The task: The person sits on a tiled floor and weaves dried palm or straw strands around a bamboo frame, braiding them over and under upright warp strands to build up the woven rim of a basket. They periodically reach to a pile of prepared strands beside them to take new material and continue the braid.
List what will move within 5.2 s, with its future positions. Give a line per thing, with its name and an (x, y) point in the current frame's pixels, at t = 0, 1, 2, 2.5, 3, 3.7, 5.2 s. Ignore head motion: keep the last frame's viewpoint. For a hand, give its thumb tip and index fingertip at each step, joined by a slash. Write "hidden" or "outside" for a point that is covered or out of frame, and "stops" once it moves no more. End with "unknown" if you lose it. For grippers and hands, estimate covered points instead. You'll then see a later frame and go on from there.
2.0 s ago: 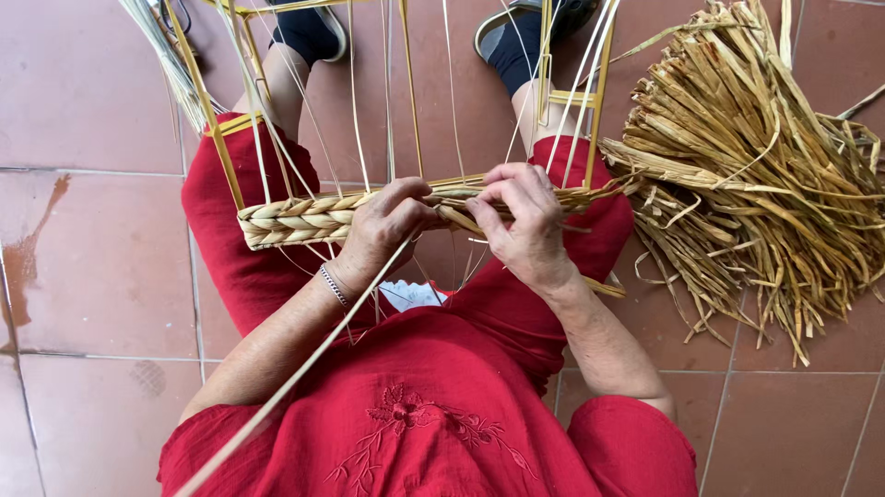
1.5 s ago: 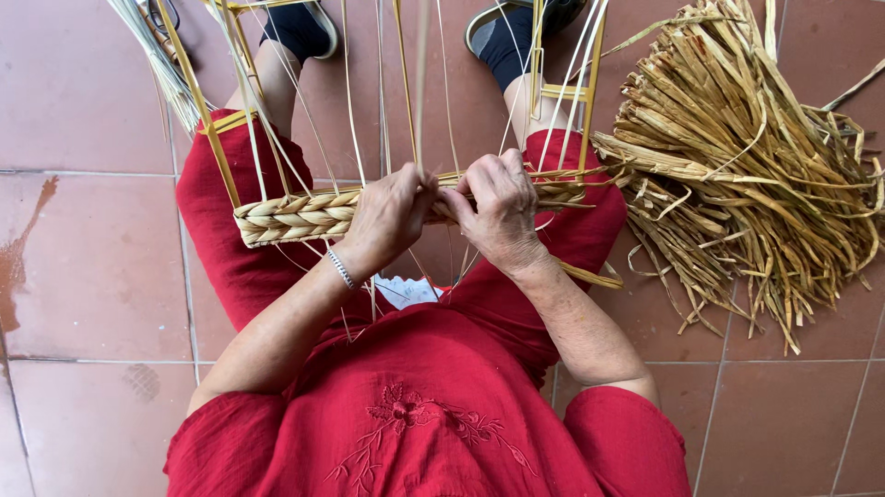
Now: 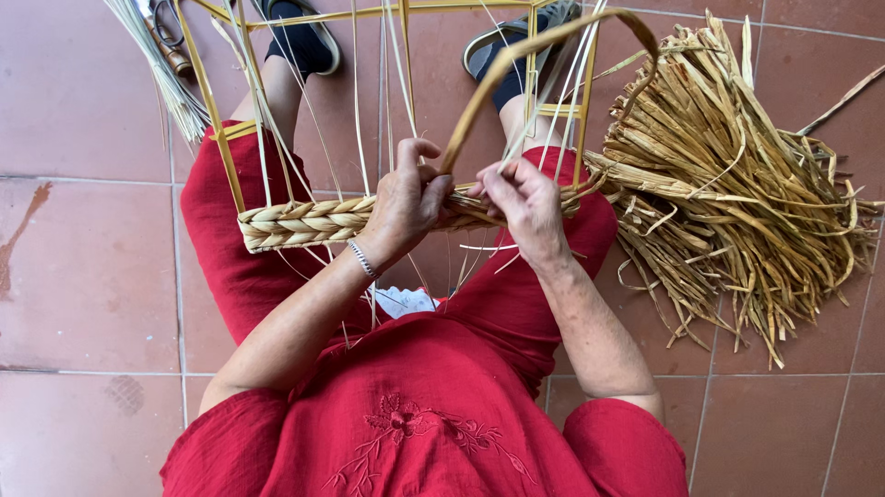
yellow basket frame with braided rim: (394, 149) (393, 151) (389, 161) (392, 158) (386, 155) (381, 155) (373, 139)
left hand: (445, 178)/(430, 153) (457, 185)/(447, 177) (468, 181)/(480, 176) (480, 213)/(493, 189) (492, 192)/(486, 178) (470, 176)/(465, 160) (432, 196)/(438, 166)
right hand: (489, 173)/(480, 171) (488, 207)/(511, 210) (503, 242)/(512, 230) (524, 190)/(523, 172) (524, 187)/(528, 173) (531, 221)/(540, 216) (601, 143)/(598, 135)

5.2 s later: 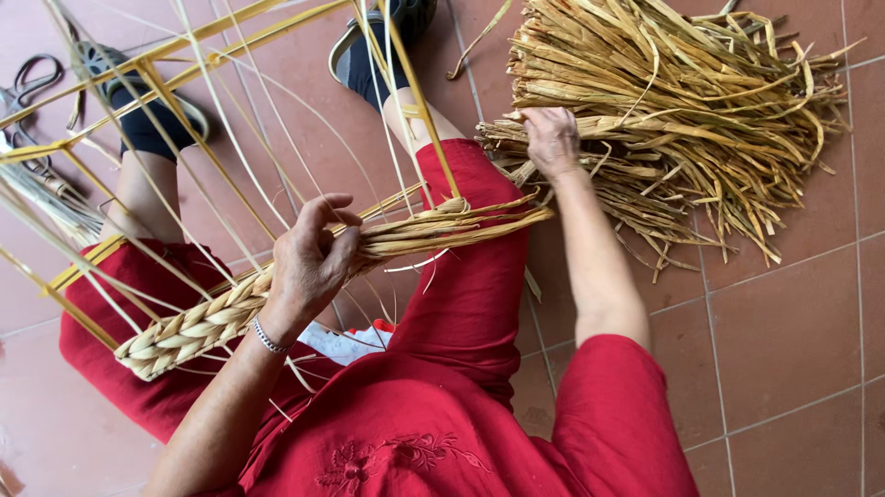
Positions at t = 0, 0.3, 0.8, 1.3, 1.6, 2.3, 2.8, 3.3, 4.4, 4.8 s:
yellow basket frame with braided rim: (263, 200) (261, 212) (275, 213) (279, 212) (274, 215) (274, 212) (272, 214) (268, 214) (263, 213) (259, 218)
dried straw strand: (608, 131) (581, 147) (555, 186) (559, 180) (549, 195) (470, 97) (393, 102) hidden hidden hidden
left hand: (349, 232)/(343, 199) (368, 231)/(359, 212) (388, 248)/(377, 246) (384, 202)/(362, 163) (388, 206)/(374, 168) (402, 203)/(396, 197) (396, 189)/(370, 170) (419, 213)/(403, 197) (413, 189)/(418, 175) (434, 222)/(427, 177)
right hand: (515, 102)/(510, 95) (512, 141)/(515, 129) (401, 226)/(414, 218) (435, 217)/(447, 200) (461, 211)/(478, 211) (454, 170)/(444, 175) (405, 204)/(400, 196) (432, 207)/(435, 183) (493, 248)/(502, 206) (483, 178)/(481, 175)

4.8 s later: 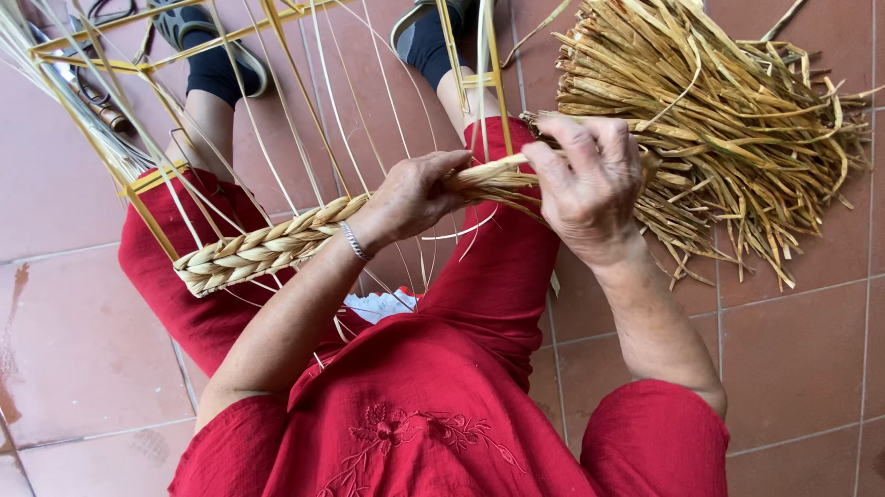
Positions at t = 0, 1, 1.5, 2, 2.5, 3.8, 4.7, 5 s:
yellow basket frame with braided rim: (311, 166) (306, 167) (305, 169) (303, 169) (303, 163) (295, 164) stops
left hand: (470, 197)/(470, 153) (465, 197)/(456, 181) (458, 158)/(421, 87) (460, 162)/(467, 147) (488, 187)/(492, 151) (475, 197)/(471, 182) (468, 156)/(453, 152) (470, 155)/(448, 120)
right hand: (533, 151)/(533, 147) (476, 166)/(507, 153) (511, 180)/(531, 164) (540, 219)/(541, 197) (521, 131)/(518, 118) (496, 180)/(503, 142) (493, 172)/(516, 172) (521, 184)/(540, 181)

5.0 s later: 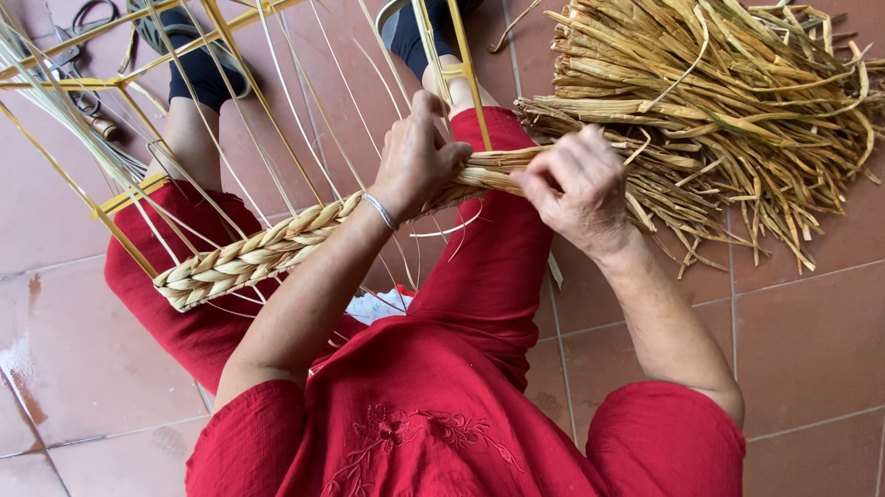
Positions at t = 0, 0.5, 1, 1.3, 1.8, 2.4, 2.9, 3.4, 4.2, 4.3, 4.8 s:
yellow basket frame with braided rim: (277, 173) (281, 166) (282, 166) (280, 162) (288, 164) (453, 129) (474, 114) (498, 98) (351, 115) stops
large tied bundle of thin pale reeds: (58, 117) (58, 117) (58, 117) (58, 117) (58, 117) (58, 117) (58, 117) (33, 164) (52, 206) (72, 226) (114, 244)
small tied bundle of thin pale reeds: hidden hidden hidden hidden hidden hidden hidden (76, 169) (118, 232) (126, 257) (106, 296)
left hand: (464, 147)/(439, 112) (493, 180)/(481, 138) (468, 143)/(458, 112) (513, 150)/(480, 158) (297, 202)/(301, 188) (110, 212)/(108, 206) (177, 140)/(126, 160) (137, 212)/(147, 212) (247, 317)/(248, 306) (230, 325)/(236, 315) (226, 292)/(238, 277)
right hand: (515, 177)/(534, 174) (567, 128)/(577, 125) (490, 117)/(483, 112) (488, 82)/(473, 78) (615, 72)/(592, 96) (745, 57)/(751, 49) unknown

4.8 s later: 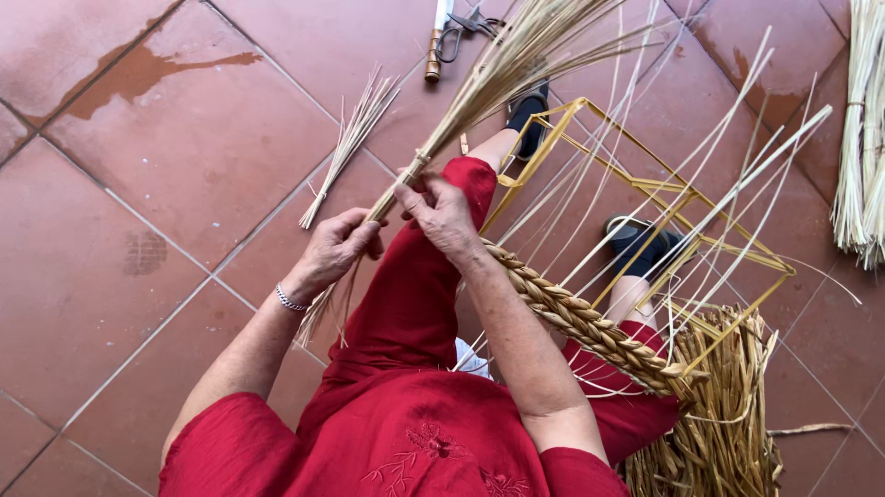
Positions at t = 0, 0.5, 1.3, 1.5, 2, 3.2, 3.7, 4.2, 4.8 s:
yellow basket frame with braided rim: (622, 262) (622, 262) (622, 262) (622, 262) (622, 262) (571, 211) (605, 262) stops
large tied bundle of thin pale reeds: (429, 152) (425, 165) (343, 185) (308, 184) (446, 133) stops
single thin pale reed: hidden (544, 117) (617, 14) (602, 30) (572, 61) hidden hidden (708, 452) (667, 474)
left hand: (375, 223)/(386, 222) (352, 240)/(357, 227) (313, 241)/(305, 229) (305, 245)/(301, 239) (461, 235)/(481, 216) (525, 268)/(531, 241) unknown
right hand: (394, 180)/(392, 167) (512, 133)/(508, 132) (637, 32)/(631, 32) (635, 25)/(628, 26) (621, 25)/(609, 24) (672, 71)/(665, 72) unknown

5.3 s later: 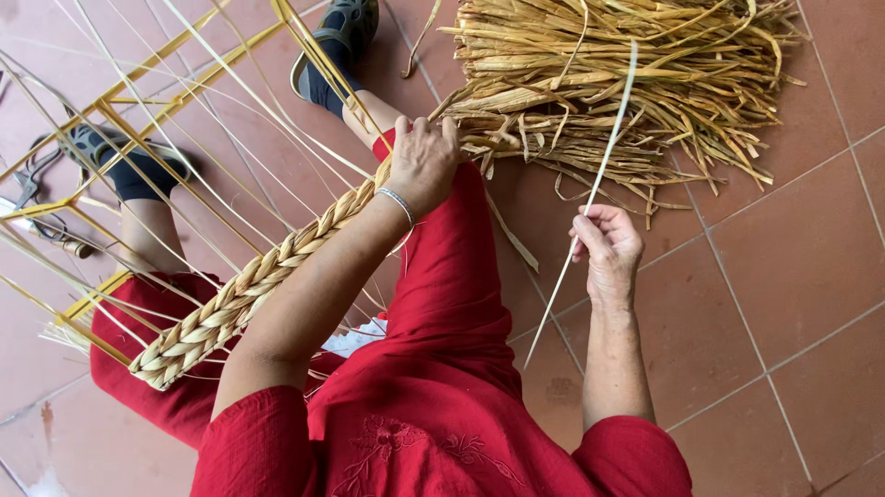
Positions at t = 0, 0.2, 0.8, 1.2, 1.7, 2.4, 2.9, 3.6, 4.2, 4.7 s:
yellow basket frame with braided rim: (228, 200) (222, 203) (230, 192) (231, 198) (226, 206) (228, 204) (235, 196) (235, 201) (236, 206) (244, 209)
single thin pale reed: (592, 200) (582, 222) (494, 220) (492, 222) (542, 258) (546, 235) (550, 239) (543, 231) (542, 231) (549, 229)
left hand: (440, 158)/(445, 129) (462, 134)/(459, 119) (478, 99)/(486, 42) (441, 139)/(429, 131) (378, 152)/(392, 150) (415, 231)/(425, 201) (394, 127)/(339, 97) (384, 197)/(397, 195) (302, 272)/(314, 252) (374, 281)/(378, 264)
right hand: (579, 218)/(586, 210) (577, 218)/(587, 206) (425, 184)/(424, 176) (422, 183)/(422, 175) (421, 156)/(417, 143) (400, 124)/(409, 115) (404, 116)/(384, 137) (398, 135)/(399, 142) (432, 179)/(410, 148) (407, 154)/(412, 141)

